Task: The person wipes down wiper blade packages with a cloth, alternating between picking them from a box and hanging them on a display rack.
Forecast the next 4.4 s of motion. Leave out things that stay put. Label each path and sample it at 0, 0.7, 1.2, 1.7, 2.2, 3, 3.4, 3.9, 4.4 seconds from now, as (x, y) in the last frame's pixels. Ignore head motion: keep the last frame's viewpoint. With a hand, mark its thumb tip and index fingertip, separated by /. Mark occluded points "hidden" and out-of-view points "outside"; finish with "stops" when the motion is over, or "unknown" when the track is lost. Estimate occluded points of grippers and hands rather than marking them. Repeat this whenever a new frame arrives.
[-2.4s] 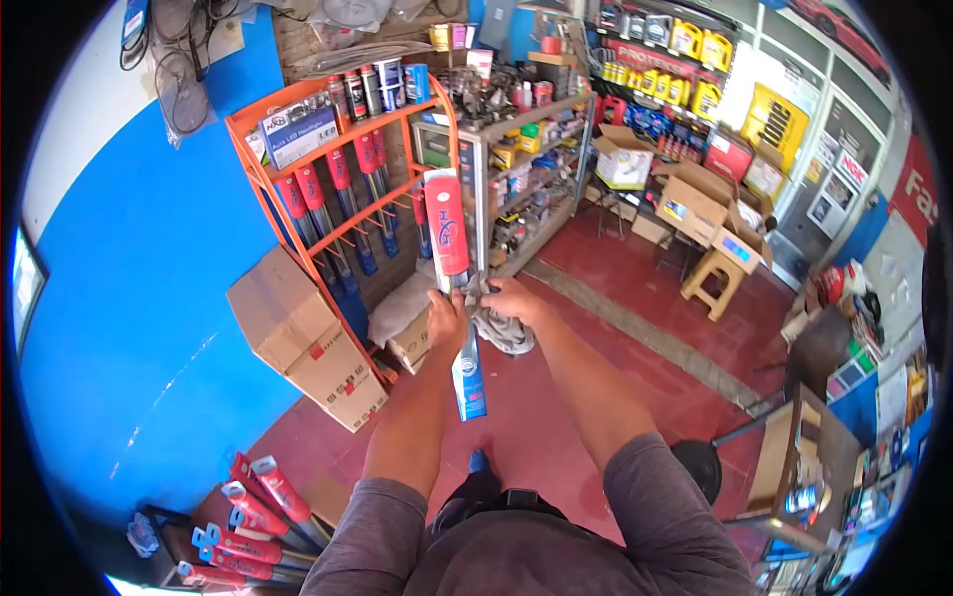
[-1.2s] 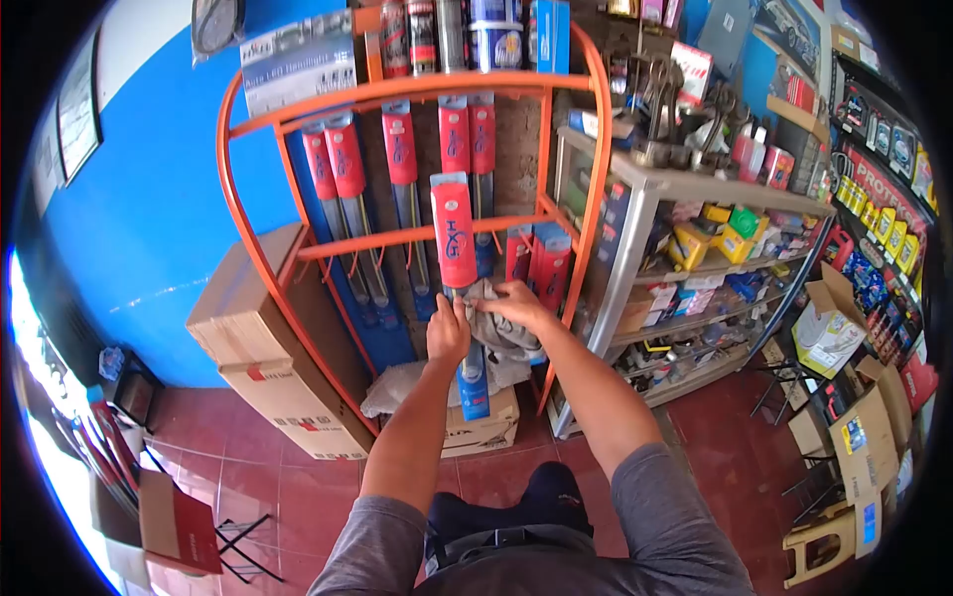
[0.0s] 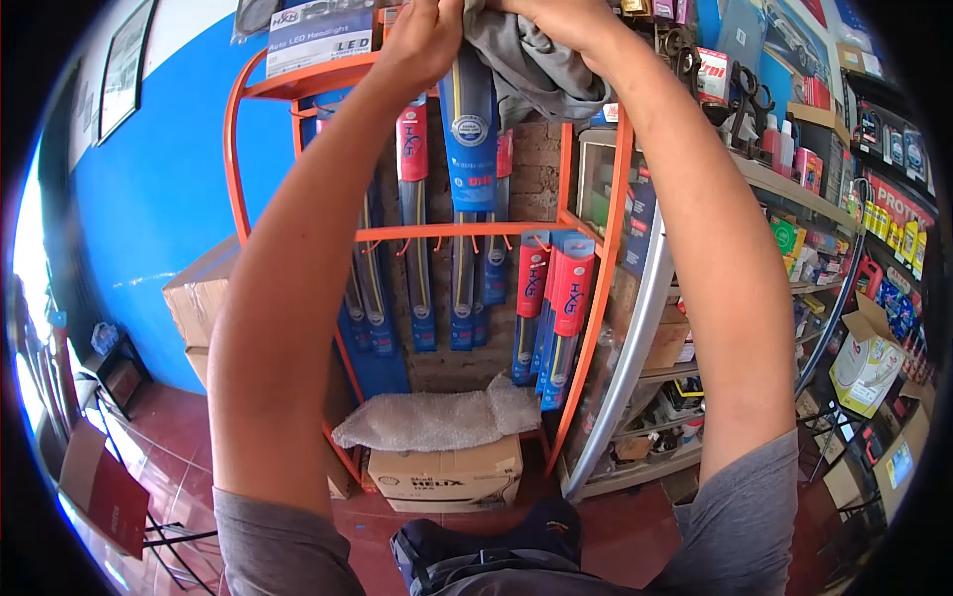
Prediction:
grey cloth: (539, 72) (526, 193) (521, 213) (518, 197) (522, 198) (480, 214) (494, 240) (486, 248) (332, 337)
red and blue wiper blade package: (468, 45) (497, 155) (500, 200) (500, 190) (499, 188) (486, 143) stops
left hand: (449, 15)/(450, 5) (499, 159)/(484, 157) (493, 216)/(485, 210) (494, 197)/(485, 189) (499, 196)/(486, 204) (469, 226)/(451, 197) (477, 253)/(458, 239) (465, 288)/(434, 288) (288, 364)/(310, 333)
right hand: outside/(498, 1) (515, 161)/(520, 150) (510, 187)/(519, 184) (511, 165)/(519, 166) (519, 167)/(533, 171) (474, 162)/(489, 157) (488, 186)/(499, 197) (444, 169)/(488, 184) (275, 255)/(379, 217)

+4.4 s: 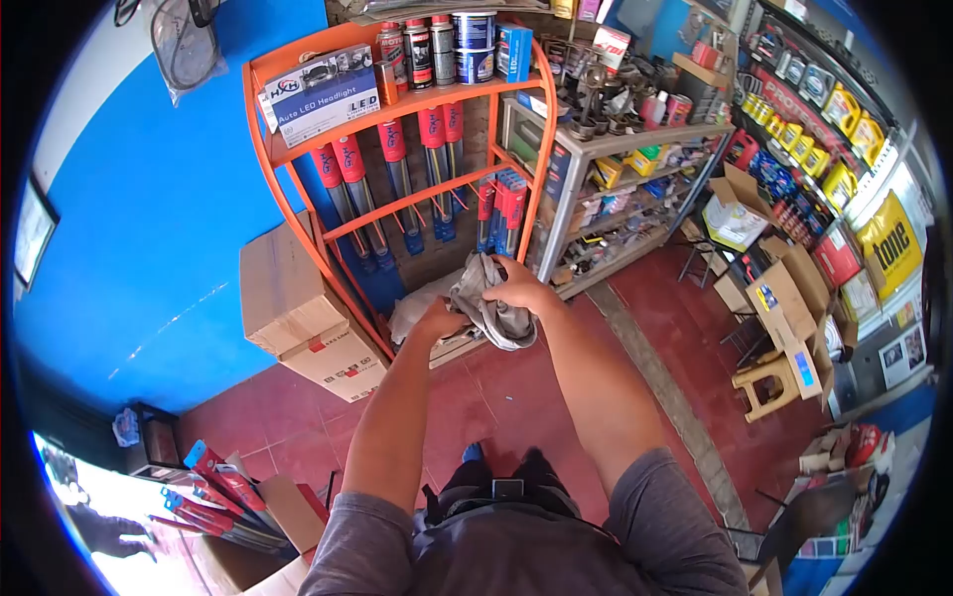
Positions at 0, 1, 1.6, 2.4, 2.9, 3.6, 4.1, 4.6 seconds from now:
grey cloth: (493, 304) (423, 542) (288, 550) (256, 562) (255, 566) outside outside outside
red and blue wiper blade package: hidden (201, 538) (201, 538) (201, 538) (158, 522) (256, 572) outside outside
left hand: (472, 320)/(443, 301) (364, 521)/(347, 496) (264, 514)/(254, 497) (197, 525)/(187, 515) (163, 526)/(168, 517) (236, 554)/(255, 547) outside outside
right hand: (485, 296)/(489, 258) (422, 540)/(432, 507) (279, 547)/(286, 519) (247, 559)/(253, 539) (245, 561)/(250, 541) outside outside outside

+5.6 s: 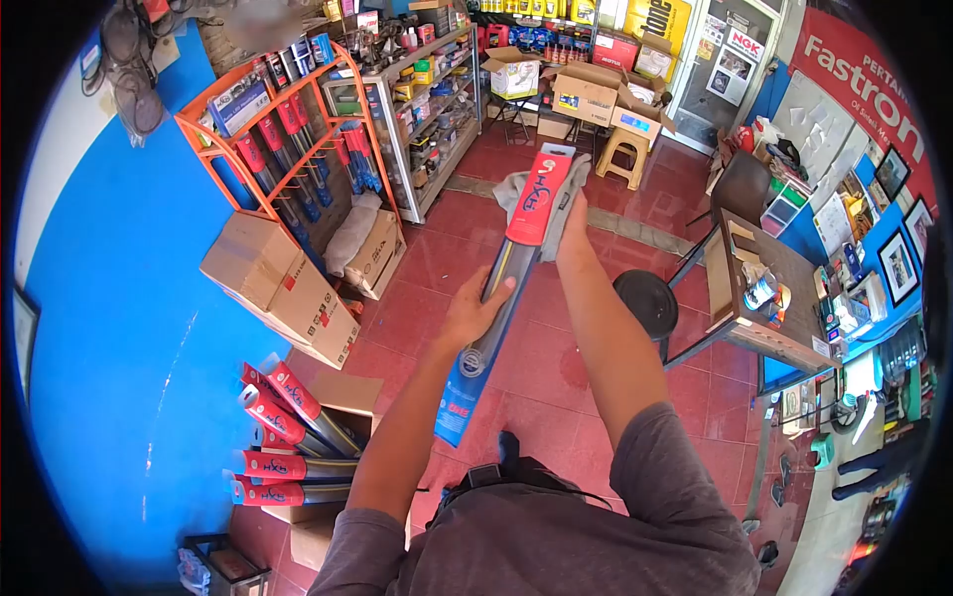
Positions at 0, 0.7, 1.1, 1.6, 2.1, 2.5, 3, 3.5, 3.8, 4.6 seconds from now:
grey cloth: (554, 209) (448, 273) (489, 332) (485, 380) (520, 249) (506, 211) (437, 150) (401, 128) (389, 123) (372, 150)
red and blue wiper blade package: (503, 291) (492, 243) (471, 248) (471, 227) (485, 216) (472, 181) (407, 136) (374, 117) (367, 110) (362, 140)
left hand: (513, 283)/(501, 272) (508, 236)/(436, 229) (491, 257)/(442, 246) (496, 223)/(466, 231) (475, 215)/(468, 224) (465, 193)/(457, 187) (408, 141)/(402, 152) (374, 122)/(370, 135) (366, 118)/(363, 131) (353, 143)/(352, 153)
right hand: (582, 170)/(544, 173) (513, 239)/(483, 241) (470, 274)/(444, 285) (471, 340)/(458, 349) (495, 220)/(500, 207) (480, 182)/(484, 179) (414, 139)/(418, 135) (378, 122)/(378, 121) (370, 119)/(369, 119) (356, 146)/(350, 144)

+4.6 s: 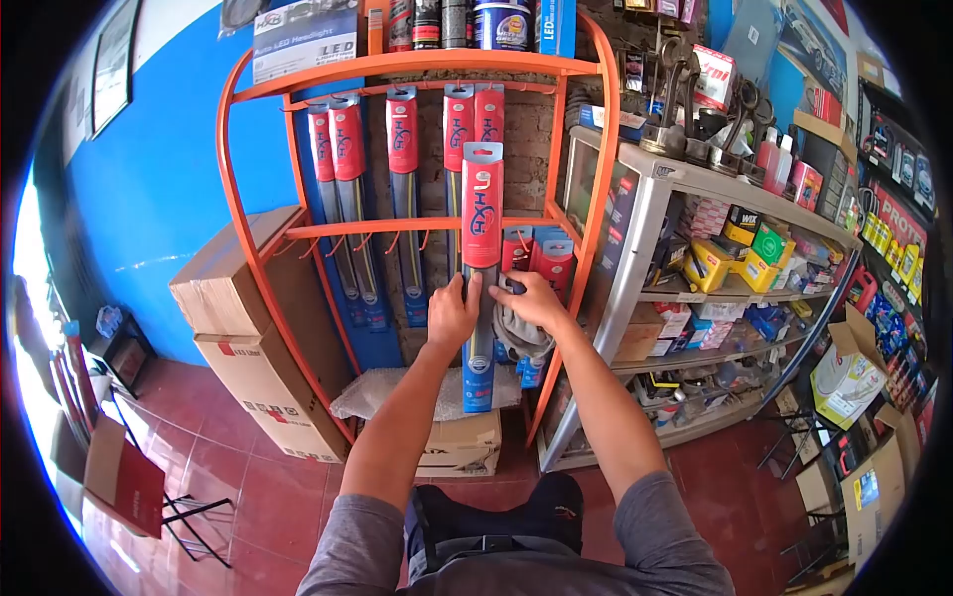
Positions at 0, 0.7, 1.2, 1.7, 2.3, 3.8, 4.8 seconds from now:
grey cloth: (520, 328) (532, 112) (516, 210) (507, 217) (507, 214) (147, 319) hidden
red and blue wiper blade package: (479, 288) (475, 60) (488, 173) (483, 190) (485, 192) (480, 210) (480, 210)
left hand: (479, 275)/(464, 293) (475, 42)/(448, 53) (493, 165)/(471, 169) (488, 184)/(471, 193) (487, 181)/(470, 188) (113, 359)/(100, 340) unknown
right hand: (489, 289)/(499, 274) (494, 56)/(513, 32) (500, 174)/(512, 155) (495, 195)/(505, 181) (495, 193)/(504, 183) (105, 275)/(136, 221) unknown

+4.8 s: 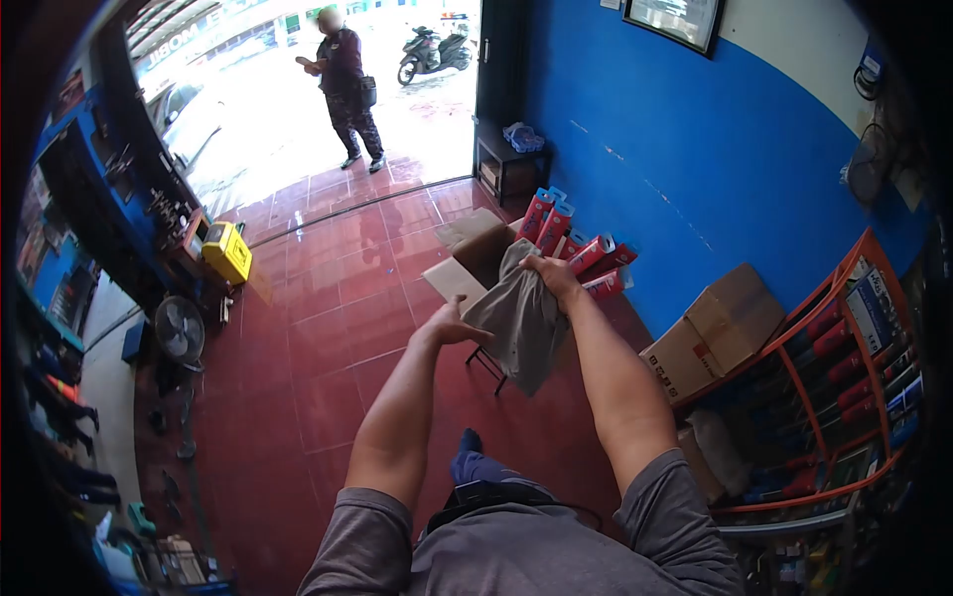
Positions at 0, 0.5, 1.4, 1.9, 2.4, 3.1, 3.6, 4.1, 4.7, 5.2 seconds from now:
grey cloth: (521, 316) (523, 226) (550, 326) (566, 310) (560, 311) (522, 313) (425, 337) (369, 445) (436, 471) (521, 432)
red and blue wiper blade package: hidden hidden (532, 256) (532, 256) (526, 256) (563, 175) (483, 319) (432, 457) (414, 439) (483, 408)
left hand: (490, 340)/(460, 297) (497, 221)/(500, 213) (565, 263)/(571, 247) (585, 267)/(585, 249) (548, 281)/(552, 273) (597, 157)/(601, 172) (544, 348)/(536, 370) (459, 481)/(474, 506) (455, 449)/(444, 484) (521, 428)/(547, 449)
right hand: (522, 261)/(522, 265) (551, 202)/(541, 212) (563, 316)/(558, 321) (579, 302)/(572, 304) (570, 302)/(566, 307) (537, 304)/(538, 309) (445, 321)/(453, 339) (369, 445)/(368, 485) (415, 474)/(432, 489) (463, 426)/(489, 437)

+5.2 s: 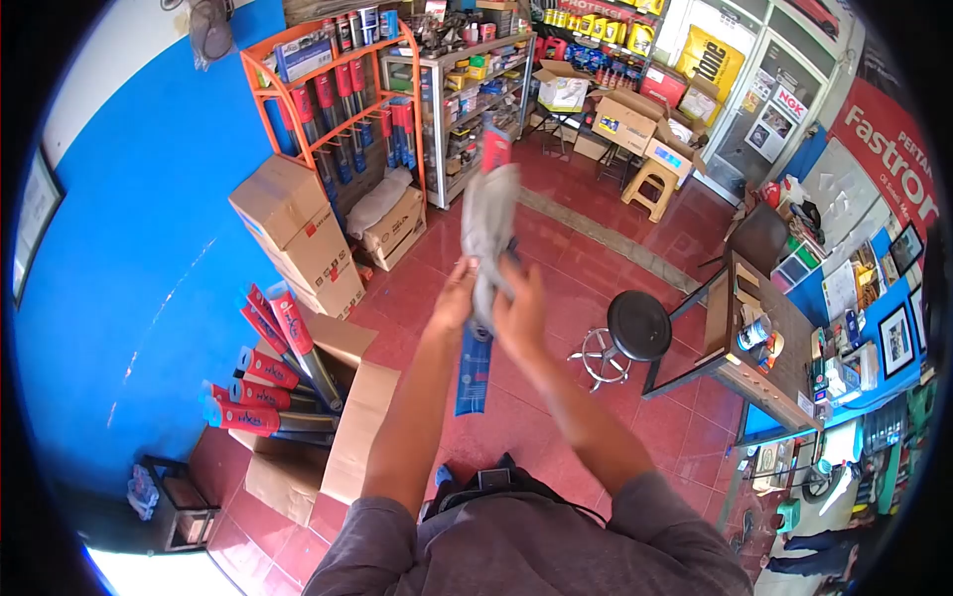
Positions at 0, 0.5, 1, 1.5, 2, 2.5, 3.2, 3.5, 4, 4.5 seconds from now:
grey cloth: (490, 238) (493, 354) (488, 340) (548, 278) (575, 241) (493, 365) (548, 309) (496, 171) (444, 115) (425, 102)
red and blue wiper blade package: (481, 291) (472, 313) (471, 270) (512, 302) (515, 308) (509, 265) (499, 199) (467, 147) (422, 99) (408, 88)
left hand: (476, 263)/(476, 250) (469, 284)/(469, 285) (464, 263)/(474, 263) (505, 309)/(518, 300) (510, 303)/(517, 308) (537, 270)/(497, 260) (498, 195)/(477, 204) (451, 146)/(447, 156) (412, 104)/(409, 111) (404, 89)/(399, 96)
right hand: (506, 287)/(504, 258) (504, 377)/(509, 353) (483, 389)/(485, 359) (552, 266)/(564, 246) (603, 199)/(589, 187) (510, 313)/(480, 322) (545, 265)/(539, 276) (478, 141)/(479, 131) (424, 97)/(425, 97) (407, 91)/(404, 91)

